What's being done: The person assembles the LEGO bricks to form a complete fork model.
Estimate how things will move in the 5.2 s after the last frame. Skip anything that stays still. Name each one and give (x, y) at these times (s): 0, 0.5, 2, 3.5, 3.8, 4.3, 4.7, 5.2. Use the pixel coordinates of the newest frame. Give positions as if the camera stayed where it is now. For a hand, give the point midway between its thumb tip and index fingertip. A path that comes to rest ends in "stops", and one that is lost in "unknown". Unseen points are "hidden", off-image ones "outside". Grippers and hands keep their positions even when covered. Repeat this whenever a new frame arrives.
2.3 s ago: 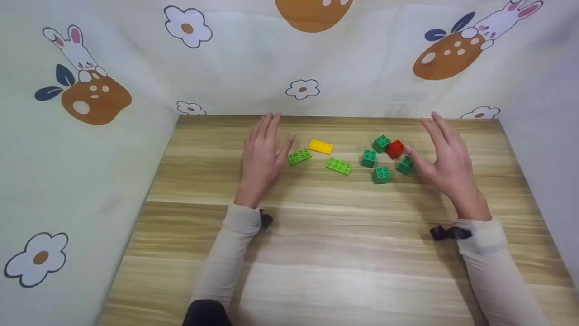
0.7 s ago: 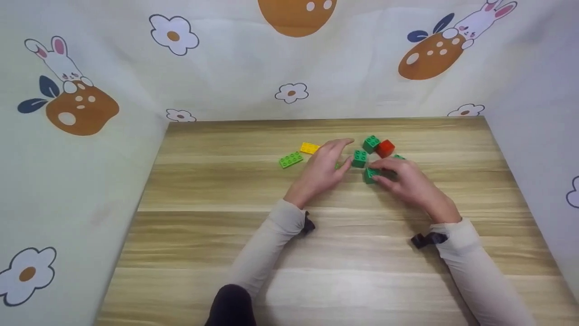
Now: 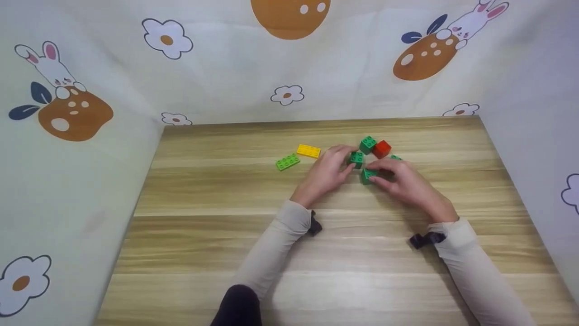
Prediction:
dark green square brick: (356, 160) (356, 161) (347, 188) (346, 192) stops
dark green square brick: (368, 176) (369, 175) (353, 175) (348, 182) stops
left hand: (353, 160) (352, 162) (341, 187) stops
right hand: (364, 177) (364, 177) (348, 179) (341, 187) stops

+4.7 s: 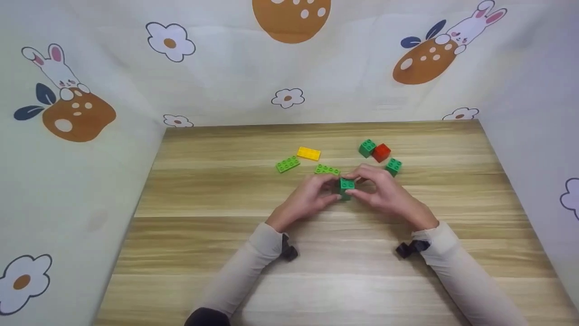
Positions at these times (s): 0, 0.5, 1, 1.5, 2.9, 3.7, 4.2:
dark green square brick: (346, 196) (346, 195) (346, 194) (345, 192) (332, 155) stops
dark green square brick: (347, 185) (347, 184) (347, 184) (347, 181) (334, 145) (331, 141) (331, 140)
left hand: (339, 193) (338, 192) (337, 192) (327, 183) (282, 167) (281, 171) (281, 172)
right hand: (342, 190) (342, 189) (345, 194) (345, 190) (333, 152) (331, 149) (332, 168)

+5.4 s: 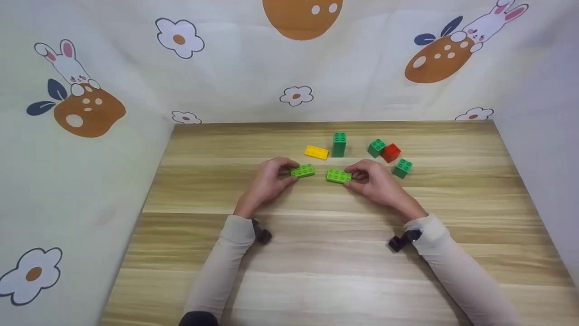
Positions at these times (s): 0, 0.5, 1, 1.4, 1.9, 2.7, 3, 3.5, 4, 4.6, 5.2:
lime green flat plate: (302, 171) (315, 180) (323, 184) stops
lime green flat plate: (339, 177) (348, 182) stops
left hand: (294, 176) (306, 184) (314, 189) stops
right hand: (341, 182) (350, 186) (352, 188) (351, 186) (351, 186) (351, 185) (357, 179) (378, 160) (396, 153) (394, 166) (393, 168)

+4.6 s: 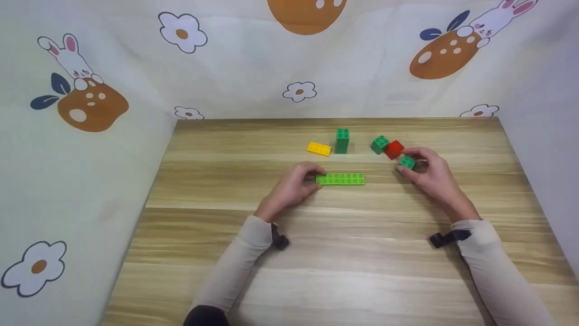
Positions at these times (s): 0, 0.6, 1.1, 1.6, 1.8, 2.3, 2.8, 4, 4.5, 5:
dark green square brick: (406, 164) (406, 164) (400, 163) (389, 163) (384, 163) (373, 165) (365, 172) (360, 174) stops
right hand: (397, 163) (396, 165) (390, 164) (380, 164) (375, 164) (365, 168) (357, 176) (352, 178) stops

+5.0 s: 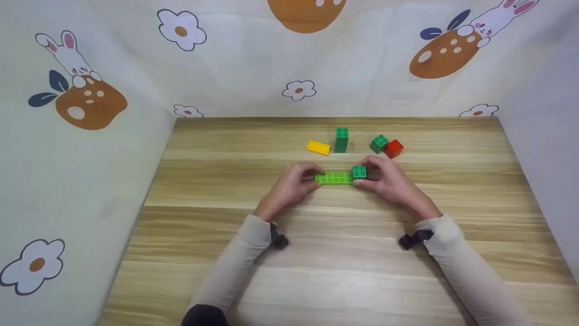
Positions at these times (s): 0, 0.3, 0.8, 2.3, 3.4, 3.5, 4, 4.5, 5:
right hand: (351, 179) (350, 179) (353, 172) (389, 145) (389, 150) (388, 150) (388, 151) (391, 147) (391, 141)

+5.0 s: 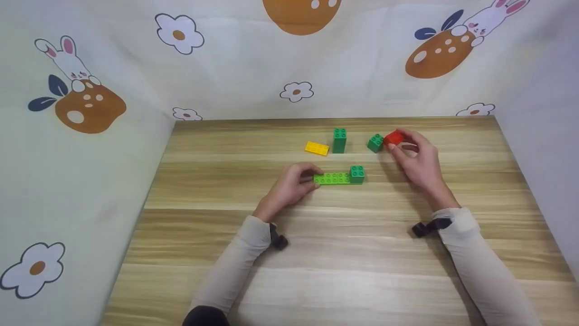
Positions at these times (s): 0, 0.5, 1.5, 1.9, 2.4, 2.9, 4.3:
red square brick: (394, 139) (380, 141) (349, 159) (344, 166) (340, 173) stops
right hand: (389, 140) (376, 143) (347, 161) (341, 169) (337, 176) stops

